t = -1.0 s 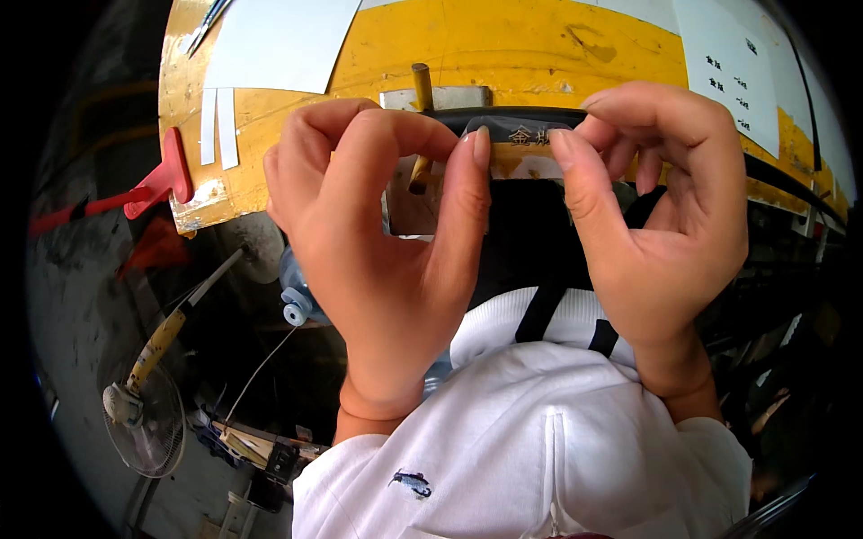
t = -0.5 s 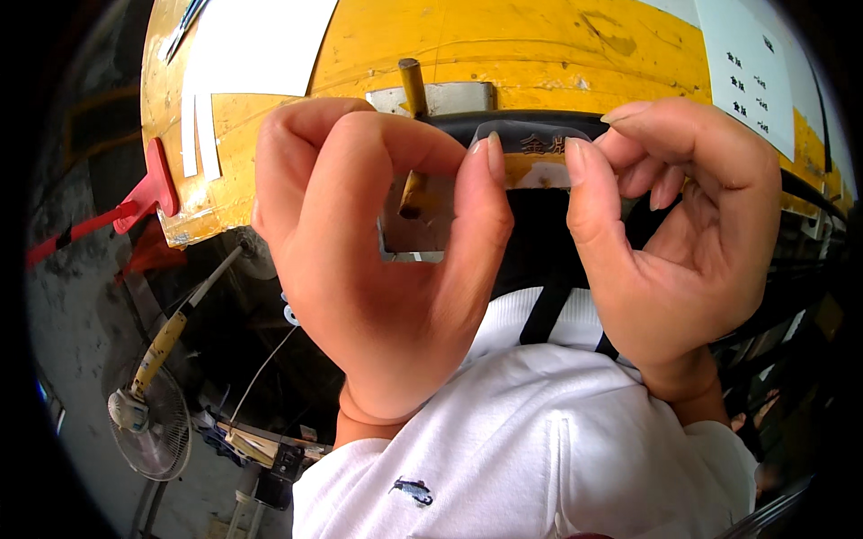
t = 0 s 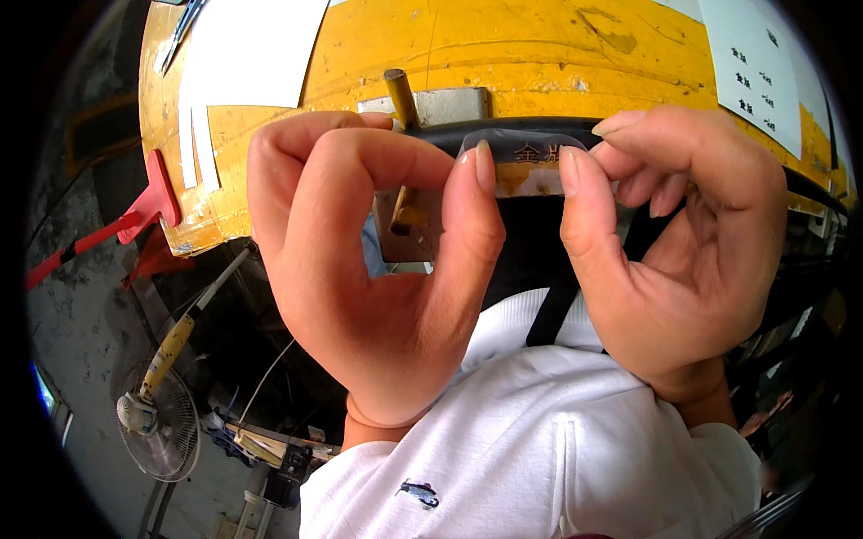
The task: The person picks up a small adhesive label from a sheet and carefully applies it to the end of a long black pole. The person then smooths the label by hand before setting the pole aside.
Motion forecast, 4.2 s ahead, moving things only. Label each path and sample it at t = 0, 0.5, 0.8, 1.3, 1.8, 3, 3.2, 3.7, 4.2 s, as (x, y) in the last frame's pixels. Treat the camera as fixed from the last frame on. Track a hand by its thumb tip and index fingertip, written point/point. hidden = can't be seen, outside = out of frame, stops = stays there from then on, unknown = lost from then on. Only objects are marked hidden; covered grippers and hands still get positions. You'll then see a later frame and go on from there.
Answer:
small clear label with gold characters: (527, 148) (529, 149) (527, 149) (525, 146) (545, 142) (650, 177) (727, 346) (788, 336) (771, 381)
long black pole: (796, 183) (796, 183) (796, 183) (796, 183) (796, 183) (762, 225) (797, 355) (835, 356) (828, 383)
left hand: (461, 163)/(435, 182) (464, 163)/(438, 183) (465, 163)/(438, 182) (464, 159)/(434, 180) (470, 154)/(440, 167) (452, 200)/(445, 106) (585, 400)/(651, 346) (713, 392)/(716, 360) (738, 400)/(736, 376)
right hand: (572, 176)/(582, 103) (574, 173)/(596, 101) (575, 175)/(593, 95) (570, 171)/(583, 107) (588, 223)/(538, 147) (735, 186)/(759, 154) (802, 268)/(837, 262) (786, 375)/(781, 342) (810, 365)/(818, 342)

